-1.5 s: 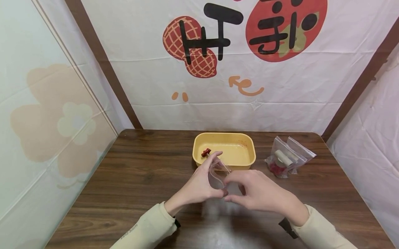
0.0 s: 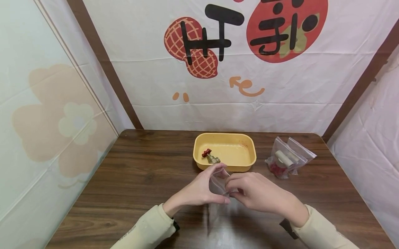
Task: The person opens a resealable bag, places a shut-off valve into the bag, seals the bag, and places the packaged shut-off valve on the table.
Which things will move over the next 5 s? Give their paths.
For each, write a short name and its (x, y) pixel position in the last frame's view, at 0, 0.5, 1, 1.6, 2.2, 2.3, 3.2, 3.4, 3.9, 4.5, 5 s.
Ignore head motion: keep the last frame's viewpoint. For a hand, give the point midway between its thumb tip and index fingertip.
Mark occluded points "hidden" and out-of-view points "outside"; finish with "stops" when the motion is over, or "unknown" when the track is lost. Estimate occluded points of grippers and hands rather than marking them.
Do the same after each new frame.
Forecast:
brass shut-off valve with red handwheel: (210, 156) (210, 156) (210, 156) (210, 156) (210, 156) (210, 156) (215, 155) (220, 155) (224, 156) (225, 152) (223, 152)
left hand: (220, 182) (215, 179) (214, 177) (212, 177) (212, 180) stops
right hand: (222, 194) (225, 171) (225, 147) (213, 147) (203, 159) (202, 160) (212, 163) (217, 160) (220, 159) (215, 157) (215, 155)

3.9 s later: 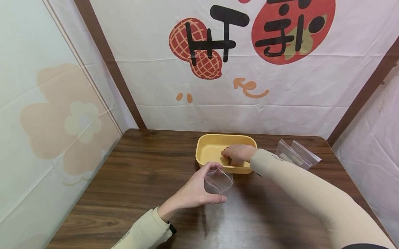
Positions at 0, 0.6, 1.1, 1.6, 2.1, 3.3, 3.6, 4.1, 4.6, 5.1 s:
clear resealable plastic bag: (217, 194) (218, 194) (218, 193) (219, 193) (218, 194) (223, 192) stops
brass shut-off valve with red handwheel: (227, 157) (228, 153) (226, 153) (230, 152) (232, 154) (239, 152) (240, 150) (241, 146) stops
left hand: (217, 183) (217, 182) (217, 181) (218, 180) (217, 184) (222, 180) (223, 179) stops
right hand: (223, 161) (218, 158) (218, 156) (222, 152) (225, 152) (234, 149) (234, 147) (238, 141) stops

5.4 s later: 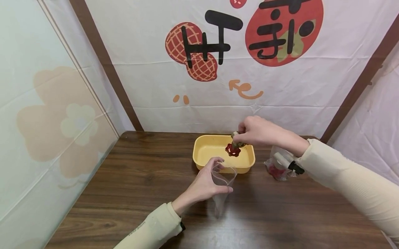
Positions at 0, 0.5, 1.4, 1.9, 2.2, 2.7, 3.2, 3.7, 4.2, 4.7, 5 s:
clear resealable plastic bag: (222, 187) (222, 187) (225, 188) (224, 188) (225, 188) (225, 188) (225, 189) (225, 193) (221, 197) (217, 198) (216, 198)
brass shut-off valve with red handwheel: (235, 145) (231, 152) (226, 171) (225, 174) (225, 174) (224, 175) (223, 177) hidden hidden hidden (216, 200)
right hand: (233, 140) (228, 147) (224, 163) (223, 166) (222, 167) (219, 169) (219, 173) (218, 175) (217, 178) stops

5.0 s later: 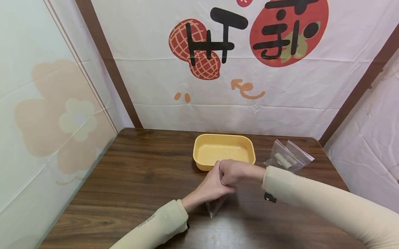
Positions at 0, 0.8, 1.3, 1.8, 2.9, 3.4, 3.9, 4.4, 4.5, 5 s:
clear resealable plastic bag: (217, 197) (217, 197) (216, 197) (215, 193) (219, 188) (223, 187) (226, 185) (229, 187) stops
brass shut-off valve with red handwheel: (216, 199) (215, 202) (213, 201) (213, 197) (218, 194) (221, 194) (225, 192) (227, 194) (227, 194) (230, 196)
left hand: (224, 178) (223, 179) (221, 180) (217, 176) (211, 187) (213, 190) (218, 190) (220, 192) (221, 192) (221, 188)
right hand: (218, 179) (217, 180) (215, 180) (214, 177) (226, 178) (232, 176) (231, 173) (232, 169) stops

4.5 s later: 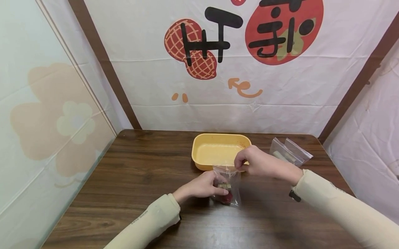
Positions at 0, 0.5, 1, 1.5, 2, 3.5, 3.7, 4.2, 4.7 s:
left hand: (219, 191) (219, 187) (212, 176) (209, 170) stops
right hand: (230, 168) (230, 169) (231, 165) (234, 167) (238, 172) (208, 169) (208, 169) (208, 170) (213, 169)

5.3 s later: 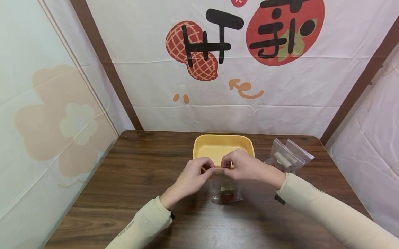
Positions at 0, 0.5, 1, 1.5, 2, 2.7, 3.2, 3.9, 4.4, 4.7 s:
right hand: (216, 171) (217, 170) (219, 169) (220, 170) (222, 171) (224, 171) (227, 170) (231, 169) (233, 169) (234, 169)

